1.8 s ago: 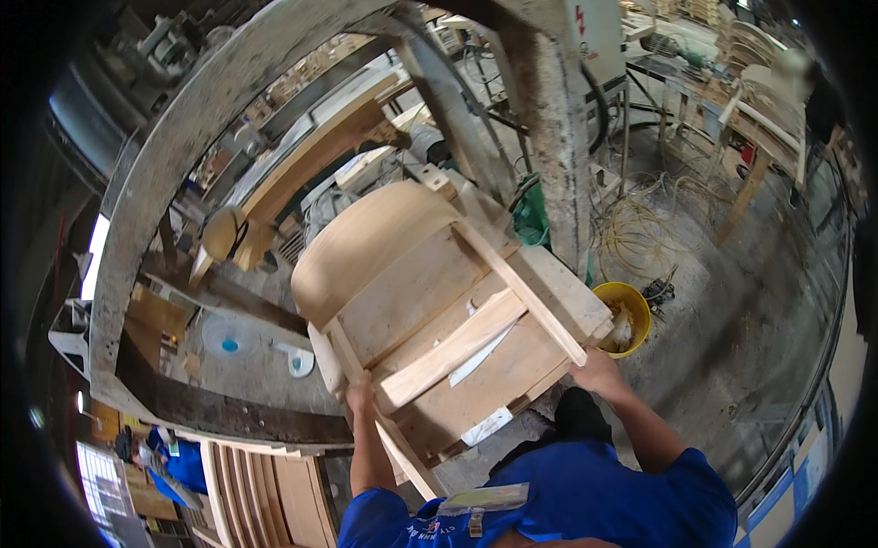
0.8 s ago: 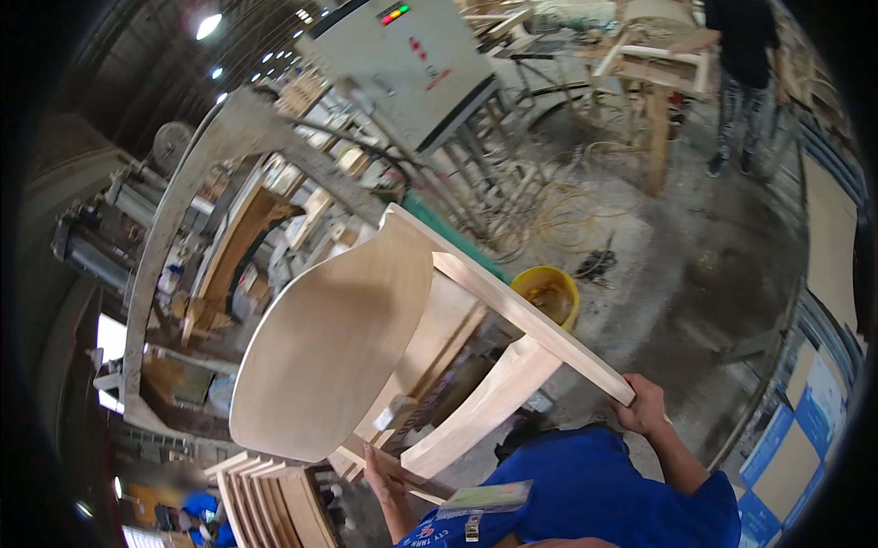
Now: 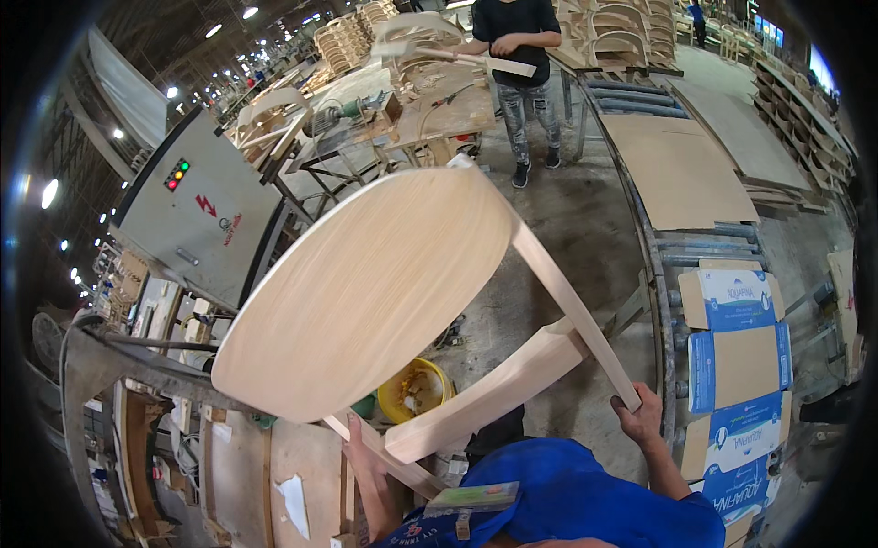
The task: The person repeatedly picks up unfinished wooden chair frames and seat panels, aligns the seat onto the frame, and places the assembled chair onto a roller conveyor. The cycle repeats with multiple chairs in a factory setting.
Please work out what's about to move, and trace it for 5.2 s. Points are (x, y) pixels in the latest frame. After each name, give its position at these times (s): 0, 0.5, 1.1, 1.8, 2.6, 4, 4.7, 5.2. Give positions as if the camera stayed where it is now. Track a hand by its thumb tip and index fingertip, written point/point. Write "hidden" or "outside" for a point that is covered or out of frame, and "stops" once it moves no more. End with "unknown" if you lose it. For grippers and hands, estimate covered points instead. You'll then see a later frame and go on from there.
assembled wooden chair frame with curved backrest: (439, 342) (395, 170) (423, 138) (413, 87) (416, 91) (414, 103) hidden hidden
left hand: (351, 414)/(357, 410) (282, 217)/(286, 211) (382, 241)/(381, 245) (383, 146)/(382, 151) (390, 144)/(390, 151) (437, 288)/(441, 305) (621, 297)/(627, 293) (574, 357)/(578, 354)
right hand: (617, 402)/(626, 391) (563, 261)/(566, 269) (530, 205)/(539, 217) (485, 126)/(492, 133) (483, 123)/(489, 128) (444, 139)/(440, 125) (462, 332)/(462, 333) (462, 403)/(462, 395)

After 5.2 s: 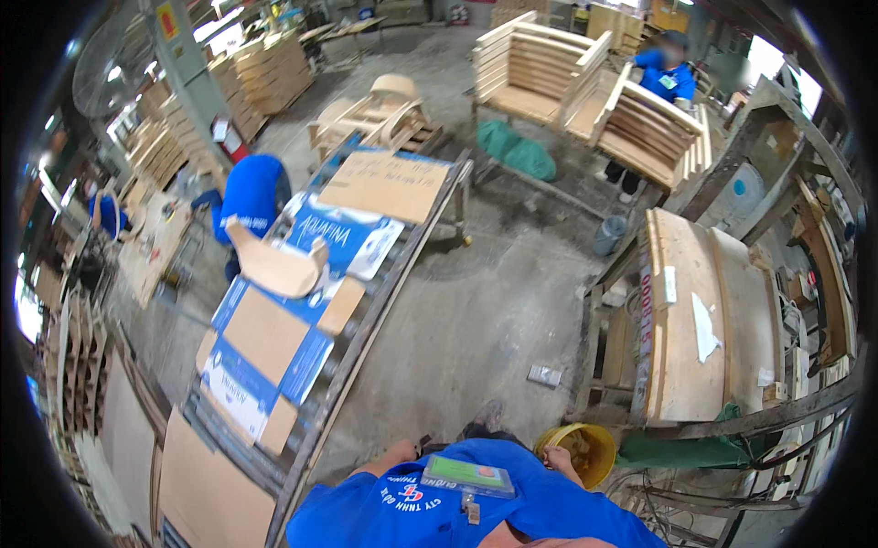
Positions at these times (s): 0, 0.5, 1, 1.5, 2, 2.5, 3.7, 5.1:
H-shaped wooden chair frame: (661, 105) (661, 105) (661, 105) (661, 105) (674, 100) (671, 103) (657, 51) (695, 281)
left hand: (420, 451)/(413, 451) (475, 328)/(471, 341) (494, 273)/(489, 284) (589, 120)/(588, 125) (634, 104)/(618, 104) (619, 117)/(616, 112) (578, 62)/(577, 40) (655, 231)/(646, 232)
right hand: (541, 444)/(539, 452) (586, 380)/(581, 384) (578, 368)/(570, 373) (665, 198)/(664, 199) (714, 151)/(725, 155) (713, 164)/(720, 169) (687, 129)/(693, 138) (639, 365)/(632, 382)

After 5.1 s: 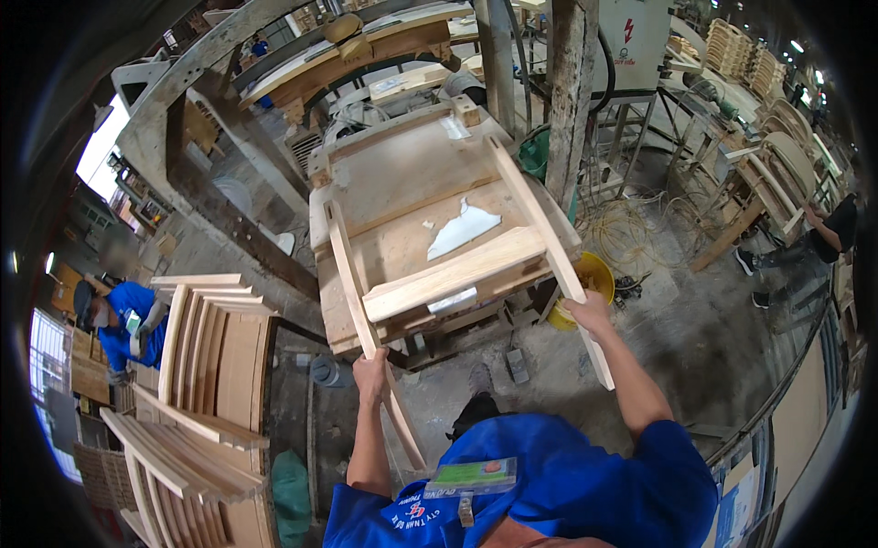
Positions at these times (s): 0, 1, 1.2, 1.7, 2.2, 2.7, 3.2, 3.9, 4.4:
curved wooden backrest panel: hidden outside outside outside outside (801, 478) (785, 384) (548, 189) (411, 152)
left hand: (385, 346)/(386, 357) (468, 238)/(461, 228) (560, 286)/(561, 277) (583, 396)/(589, 385) (599, 402)/(608, 391) (668, 412)/(683, 369) (643, 311)/(650, 296) (409, 238)/(405, 194) (325, 202)/(314, 187)
right hand: (565, 302)/(573, 299) (599, 436)/(617, 440) (626, 521)/(630, 535) outside unknown

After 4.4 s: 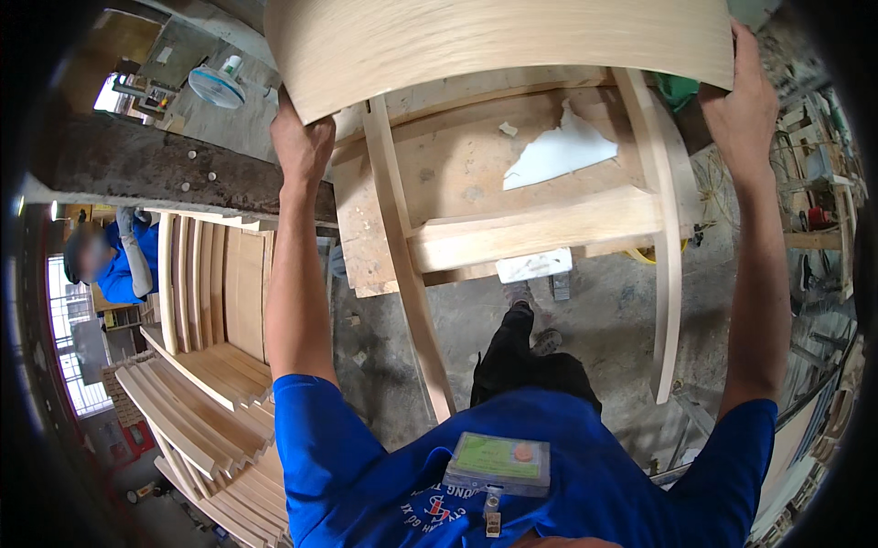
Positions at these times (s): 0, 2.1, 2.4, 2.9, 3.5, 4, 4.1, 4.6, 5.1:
curved wooden backrest panel: (501, 30) (492, 48) (487, 44) (496, 39) (505, 22) (495, 18) (498, 20) (475, 17) (470, 26)
left hand: (321, 101)/(301, 78) (346, 96)/(326, 83) (334, 99)/(316, 89) (339, 96)/(319, 84) (377, 0)/outside outside outside outside outside
right hand: (707, 57)/(722, 14) (636, 37)/(642, 17) (630, 30)/(634, 9) (628, 28)/(622, 3) (636, 44)/(636, 23) (668, 37)/(664, 7) outside outside outside

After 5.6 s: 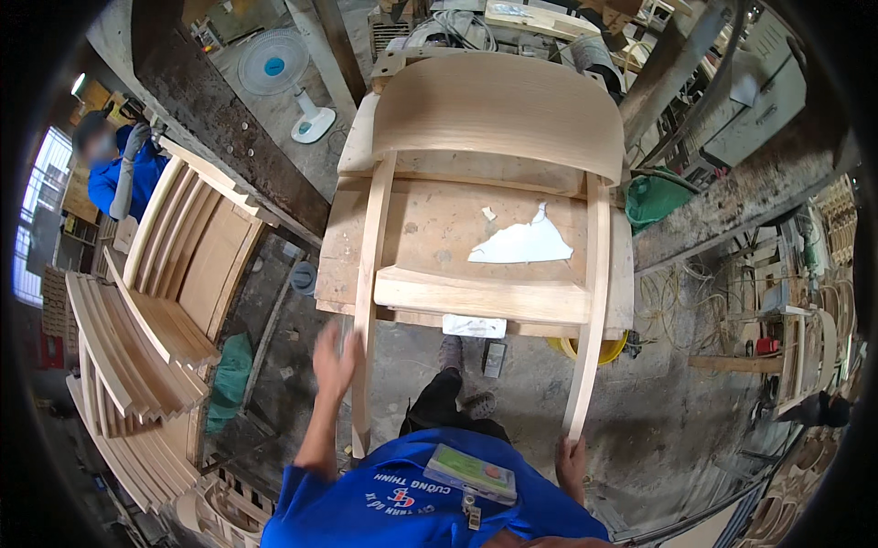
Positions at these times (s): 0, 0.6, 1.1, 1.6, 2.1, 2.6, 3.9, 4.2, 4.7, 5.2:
H-shaped wooden chair frame: (480, 295) (497, 215) (494, 185) (486, 154) (491, 150) (492, 155) (490, 157) (491, 156) (487, 159) (495, 157)
curved wooden backrest panel: (497, 110) (515, 55) (517, 35) (509, 22) (511, 17) (526, 27) hidden hidden (513, 47) (497, 40)
left hand: (355, 331)/(336, 320) (374, 341)/(384, 358) (365, 286)/(371, 305) (362, 233)/(371, 255) (370, 236)/(379, 258) (370, 235)/(377, 258) (364, 237)/(370, 261) (366, 237)/(372, 261) (364, 240)/(369, 263) (374, 240)/(379, 261)
right hand: (566, 434)/(567, 430) (611, 356)/(607, 366) (598, 337)/(591, 346) (588, 294)/(582, 305) (596, 285)/(595, 292) (593, 290)/(592, 299) (597, 291)/(595, 302) (598, 289)/(596, 300) (587, 300)/(589, 306) (604, 285)/(598, 300)

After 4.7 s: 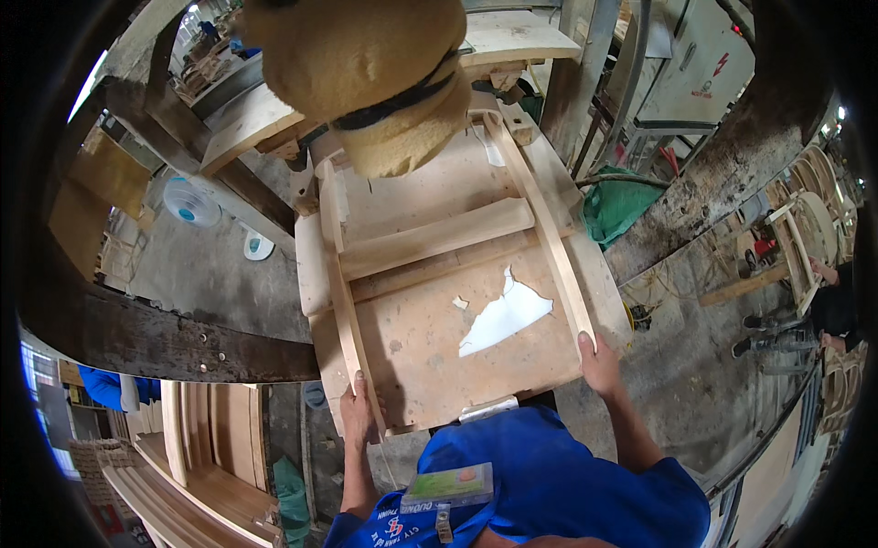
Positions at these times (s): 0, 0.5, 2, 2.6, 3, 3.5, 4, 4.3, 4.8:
H-shaped wooden chair frame: (435, 237) (441, 235) (440, 235) (436, 236) (438, 235) (442, 237) (445, 236) (450, 238) (455, 234)
curved wooden backrest panel: (412, 116) (393, 120) (410, 125) (397, 123) (405, 112) (414, 117) (409, 126) (409, 131) (430, 120)
left hand: (359, 374)/(372, 387) (367, 370)/(380, 381) (362, 371)/(376, 388) (356, 379)/(379, 388) (361, 388)/(386, 397) (358, 390)/(383, 398) (364, 388)/(361, 392) (438, 347)/(424, 331) (481, 354)/(481, 347)
right hand: (583, 336)/(587, 336) (593, 320)/(593, 330) (592, 321)/(594, 329) (587, 321)/(585, 332) (586, 321)/(584, 335) (585, 325)/(580, 341) (588, 323)/(583, 334) (586, 327)/(601, 307) (500, 357)/(498, 338)

